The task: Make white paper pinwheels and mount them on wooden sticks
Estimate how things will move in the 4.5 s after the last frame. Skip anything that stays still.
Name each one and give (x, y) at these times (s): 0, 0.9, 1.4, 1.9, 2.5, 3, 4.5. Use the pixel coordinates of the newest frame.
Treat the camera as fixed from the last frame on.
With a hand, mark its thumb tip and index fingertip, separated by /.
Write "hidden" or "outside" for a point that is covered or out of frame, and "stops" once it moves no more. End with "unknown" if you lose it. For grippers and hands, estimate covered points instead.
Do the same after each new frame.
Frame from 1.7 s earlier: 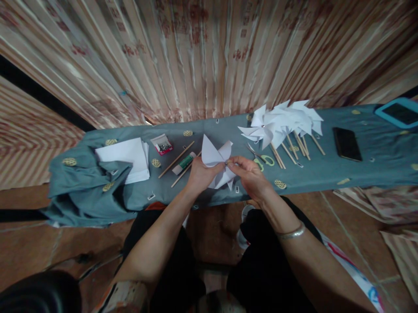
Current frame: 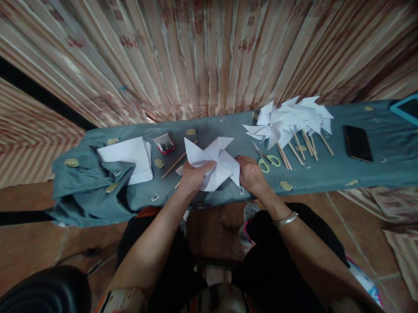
white paper pinwheel: (215, 163) (225, 170) (226, 168) (224, 168) (202, 152) (204, 153) (233, 158)
left hand: (216, 164)/(212, 161) (226, 170)/(220, 169) (225, 170)/(220, 168) (223, 169)/(218, 169) (202, 151)/(197, 149) (204, 154)/(199, 150) (234, 159)/(230, 158)
right hand: (239, 169)/(231, 168) (226, 171)/(227, 159) (227, 169)/(229, 161) (225, 169)/(228, 160) (248, 168)/(242, 166) (234, 169)/(229, 169) (237, 164)/(236, 165)

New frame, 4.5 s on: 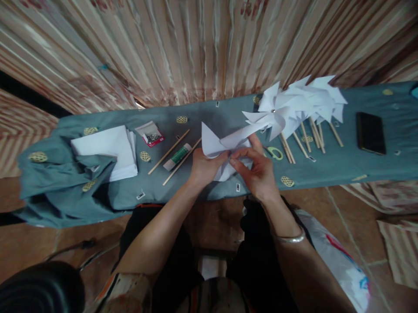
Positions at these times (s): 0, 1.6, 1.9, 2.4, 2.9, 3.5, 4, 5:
left hand: (229, 152)/(225, 151) (229, 155)/(223, 151) (229, 156)/(224, 152) (229, 156)/(224, 153) (231, 159)/(224, 154) (233, 160)/(225, 155) (233, 161)/(225, 155) (235, 161)/(225, 160)
right hand: (232, 159)/(232, 160) (230, 159)/(232, 158) (229, 159)/(232, 158) (229, 159)/(232, 160) (230, 159)/(232, 162) (231, 159)/(234, 160) (231, 159)/(244, 140) (231, 162)/(243, 141)

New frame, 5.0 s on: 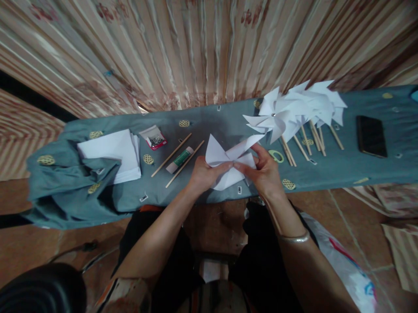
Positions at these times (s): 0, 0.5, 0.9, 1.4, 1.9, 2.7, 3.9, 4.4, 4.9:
left hand: (236, 164)/(227, 163) (234, 162)/(226, 164) (234, 161)/(228, 161) (233, 161)/(227, 162) (234, 161)/(229, 162) (232, 162)/(228, 164) (233, 164)/(228, 160) (231, 169)/(227, 166) (199, 142)/(205, 145)
right hand: (232, 165)/(244, 144) (232, 163)/(242, 146) (233, 162)/(242, 149) (233, 161)/(240, 150) (233, 162)/(239, 153) (233, 163)/(237, 155) (233, 163)/(240, 154) (230, 165)/(237, 156) (240, 163)/(247, 155)

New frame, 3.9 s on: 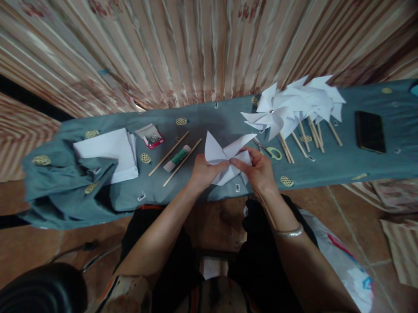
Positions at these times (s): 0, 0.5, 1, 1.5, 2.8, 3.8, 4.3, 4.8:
white paper pinwheel: (229, 160) (226, 164) (235, 161) (232, 169) (261, 170) (262, 178) (252, 160) (243, 162)
wooden stick: (169, 153) (169, 153) (169, 153) (174, 148) (238, 164) (233, 170) (227, 170) (221, 173)
silver thumbtack: hidden hidden hidden hidden hidden hidden (254, 160) (244, 162)
left hand: (230, 162)/(225, 158) (229, 167)/(224, 164) (196, 141)/(202, 143) (173, 149)/(177, 147) (231, 175)/(236, 175) (232, 170)/(236, 172) (225, 171)/(229, 177) (220, 173)/(225, 175)
right hand: (230, 161)/(237, 152) (227, 163)/(235, 154) (237, 161)/(245, 152) (233, 169)/(241, 157) (272, 171)/(276, 152) (270, 179)/(271, 161) (255, 159)/(258, 153) (244, 163)/(249, 155)

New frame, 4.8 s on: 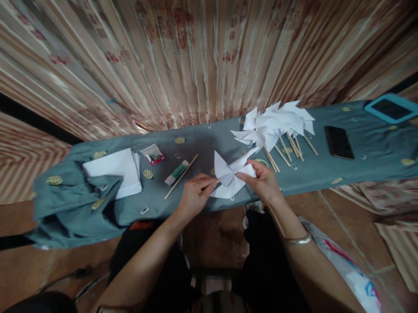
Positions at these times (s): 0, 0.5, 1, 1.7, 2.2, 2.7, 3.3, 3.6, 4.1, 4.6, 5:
white paper pinwheel: (234, 173) (227, 178) (223, 184) (225, 188) stops
wooden stick: (217, 183) (210, 192) (207, 213) (218, 222) stops
silver thumbtack: (236, 173) (228, 178) hidden hidden hidden hidden hidden (226, 187) hidden hidden hidden
left hand: (216, 183)/(221, 185) (211, 192)/(217, 192) (221, 204)/(219, 200) (226, 212)/(227, 211) (228, 213)/(228, 214) (225, 214)/(229, 214) (228, 213)/(230, 214) (228, 213)/(229, 214) (226, 213)/(228, 214) (228, 213)/(230, 215) (229, 213)/(228, 219)
right hand: (235, 174)/(239, 166) (227, 180)/(231, 176) (226, 184)/(228, 180) (228, 188)/(227, 183) stops

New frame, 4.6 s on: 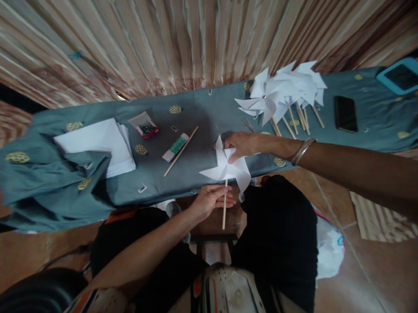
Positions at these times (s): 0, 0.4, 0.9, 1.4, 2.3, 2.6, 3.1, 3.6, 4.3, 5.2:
white paper pinwheel: (228, 163) (227, 163) (227, 163) (227, 163) (226, 139) (226, 124) (233, 116) (232, 116) (220, 104) (229, 104)
wooden stick: (226, 195) (225, 195) (225, 194) (225, 196) (223, 175) (222, 161) (229, 154) (230, 152) (225, 142) (228, 142)
silver thumbtack: hidden hidden hidden hidden (226, 139) (226, 124) (233, 116) (232, 117) (220, 104) (229, 104)
left hand: (231, 188)/(233, 190) (233, 187)/(232, 193) (233, 186)/(232, 193) (234, 187)/(233, 192) (232, 166)/(232, 173) (231, 152)/(230, 159) (240, 145)/(236, 151) (240, 146)/(237, 151) (229, 137)/(229, 144) (234, 151)/(231, 147)
right hand: (230, 163)/(227, 155) (231, 162)/(228, 156) (230, 163)/(228, 156) (229, 162)/(227, 156) (239, 122)/(241, 117) (256, 125)/(259, 117) (251, 129)/(248, 128) (248, 132)/(244, 135) (226, 162)/(226, 161) (248, 133)/(250, 126)

